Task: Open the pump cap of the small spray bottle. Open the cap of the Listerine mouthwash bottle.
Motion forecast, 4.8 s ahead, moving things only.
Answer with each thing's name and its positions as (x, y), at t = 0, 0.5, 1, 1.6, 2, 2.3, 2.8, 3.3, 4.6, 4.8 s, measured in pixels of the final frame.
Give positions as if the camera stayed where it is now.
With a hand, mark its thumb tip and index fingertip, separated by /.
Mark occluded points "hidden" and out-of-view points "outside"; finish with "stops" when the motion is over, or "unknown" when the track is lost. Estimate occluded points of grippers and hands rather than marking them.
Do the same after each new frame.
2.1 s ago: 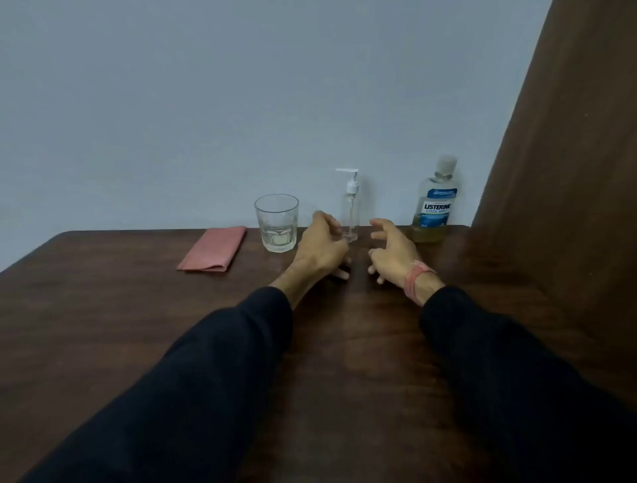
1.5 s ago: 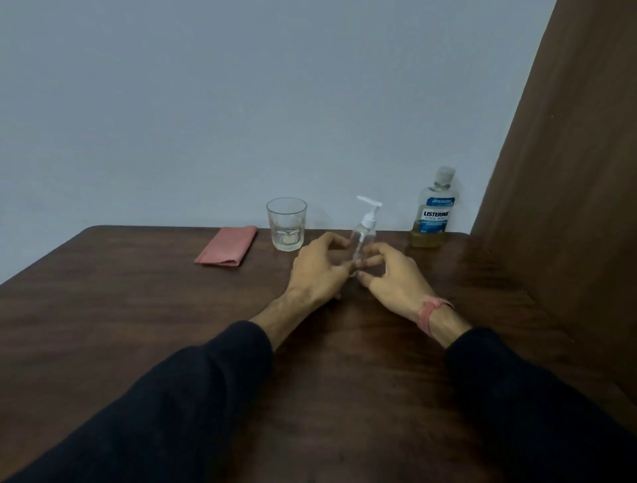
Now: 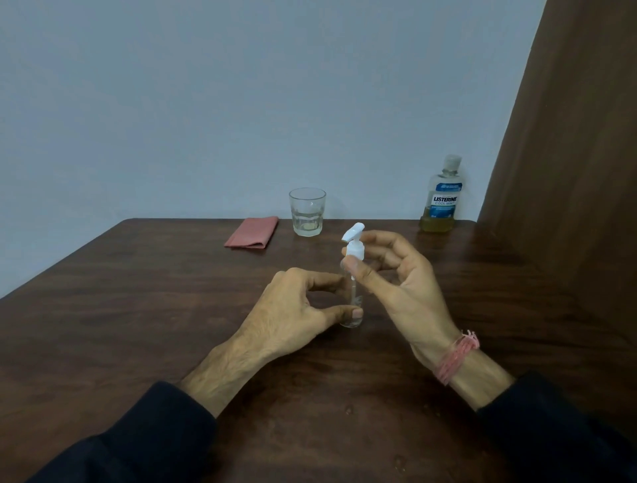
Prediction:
small clear plastic bottle: (352, 295) (351, 294) (352, 294) (353, 293) (354, 291) (344, 283) (343, 281) (343, 282) (340, 277) (340, 277)
white pump cap with tube: (355, 249) (356, 250) (355, 250) (358, 245) (413, 194) (423, 219) (390, 282) (389, 298) hidden hidden
left hand: (359, 308)/(350, 285) (361, 309)/(353, 285) (360, 309)/(352, 287) (361, 310)/(350, 284) (360, 310)/(347, 291) (353, 303)/(339, 284) (352, 302)/(337, 278) (354, 302)/(337, 280) (464, 222)/(429, 202) (451, 210)/(427, 197)
right hand: (351, 259)/(358, 242) (355, 259)/(357, 240) (350, 261)/(358, 246) (366, 249)/(354, 234) (425, 207)/(408, 189) (423, 219)/(417, 216) (385, 270)/(389, 279) (388, 286)/(393, 293) (476, 223)/(482, 197) (457, 217)/(456, 193)

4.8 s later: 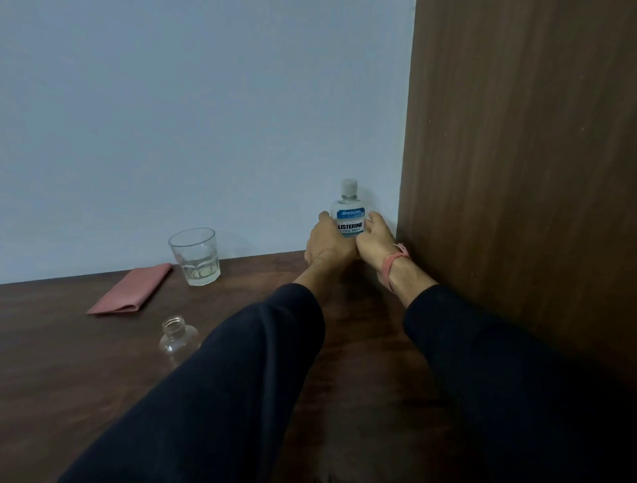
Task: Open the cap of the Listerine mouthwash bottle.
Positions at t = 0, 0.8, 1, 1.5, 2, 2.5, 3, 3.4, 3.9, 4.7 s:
Listerine mouthwash bottle: (349, 224) (349, 308) (326, 332) (319, 343) (320, 345) (320, 345) (318, 344) (320, 343) (308, 329) (287, 349)
translucent mouthwash cap: (349, 187) (348, 244) (321, 267) (306, 281) (296, 288) (299, 285) (290, 285) (312, 256) (345, 347) (340, 361)
left hand: (357, 236)/(333, 224) (342, 312)/(332, 286) (320, 337)/(309, 302) (310, 348)/(303, 307) (307, 350)/(298, 307) (307, 351)/(299, 306) (304, 350)/(297, 306) (306, 352)/(300, 305) (289, 345)/(284, 299) (251, 360)/(238, 338)
right hand: (362, 245)/(361, 217) (389, 275)/(375, 267) (361, 260)/(341, 263) (303, 286)/(318, 251) (315, 285)/(316, 249) (331, 270)/(318, 253) (312, 285)/(311, 253) (349, 250)/(334, 231) (350, 332)/(348, 308) (314, 282)/(330, 247)

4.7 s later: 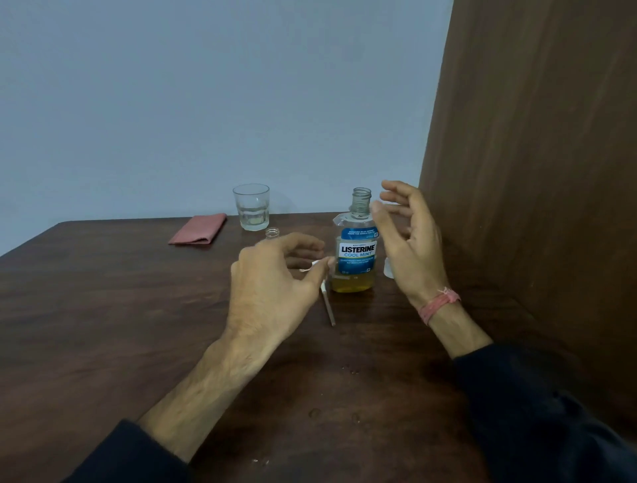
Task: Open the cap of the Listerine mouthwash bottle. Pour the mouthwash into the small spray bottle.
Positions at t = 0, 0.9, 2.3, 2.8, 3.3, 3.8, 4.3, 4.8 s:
small clear plastic bottle: (273, 235) (259, 264) stops
Listerine mouthwash bottle: (356, 249) (335, 220) (340, 224) (341, 220) stops
left hand: (332, 254)/(321, 242) (290, 252)/(268, 234) (291, 257)/(273, 236) stops
right hand: (378, 205)/(387, 185) (318, 221)/(327, 173) (332, 244)/(298, 203) (336, 245)/(298, 201) (339, 244)/(300, 200) stops

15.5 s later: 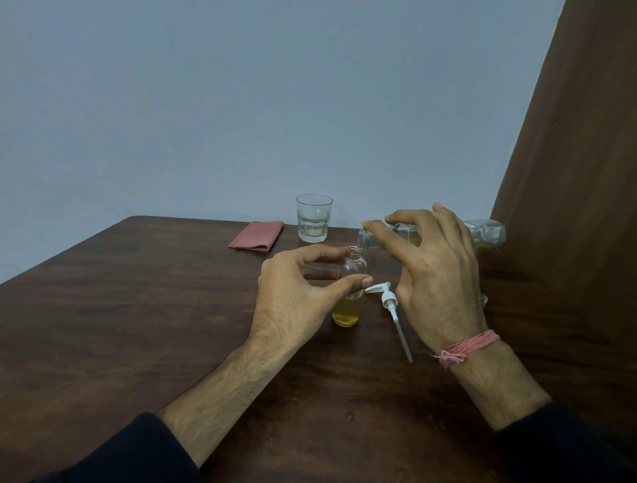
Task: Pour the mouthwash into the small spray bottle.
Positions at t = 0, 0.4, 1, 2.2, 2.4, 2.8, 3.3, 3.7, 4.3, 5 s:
left hand: (371, 276)/(349, 252) (371, 276)/(348, 253) (371, 278)/(349, 253) (371, 281)/(348, 252) (372, 282)/(349, 252) (372, 292)/(348, 253) stops

